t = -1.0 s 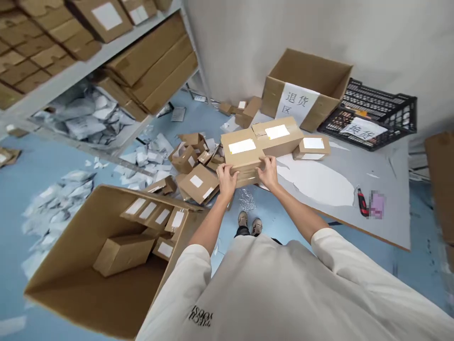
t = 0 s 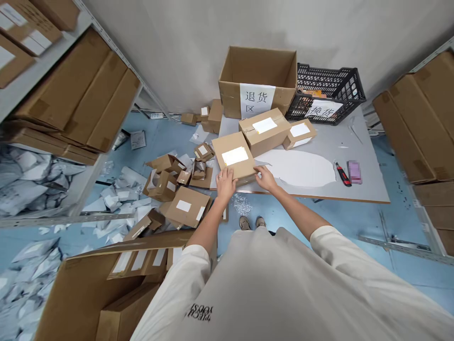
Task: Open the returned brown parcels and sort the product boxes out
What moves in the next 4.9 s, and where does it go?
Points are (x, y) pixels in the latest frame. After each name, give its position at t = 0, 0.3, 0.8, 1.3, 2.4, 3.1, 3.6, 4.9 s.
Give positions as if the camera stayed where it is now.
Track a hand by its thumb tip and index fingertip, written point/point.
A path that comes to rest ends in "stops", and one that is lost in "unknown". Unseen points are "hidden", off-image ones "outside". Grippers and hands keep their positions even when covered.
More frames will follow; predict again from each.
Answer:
flat brown parcel with white label: (235, 158) (224, 153) (224, 152) (224, 152) (222, 153) (219, 143) stops
large brown parcel with white label: (265, 131) (265, 131) (266, 129) (268, 134) (259, 139) (253, 141) stops
small brown parcel with white label: (300, 134) (300, 134) (300, 134) (300, 134) (300, 134) (300, 134) (300, 134) (323, 158)
left hand: (235, 179)/(232, 169) (219, 175)/(219, 163) (238, 163)/(237, 155) (249, 156)/(245, 148) (239, 173)/(229, 155) (266, 151)/(263, 142) (292, 146)/(289, 141) (310, 162)/(307, 159)
right hand: (256, 175)/(251, 168) (242, 175)/(237, 168) (248, 146)/(249, 135) (271, 159)/(264, 149) (254, 158)/(247, 148) (279, 151)/(277, 147) (309, 145)/(309, 140) (338, 165)/(338, 165)

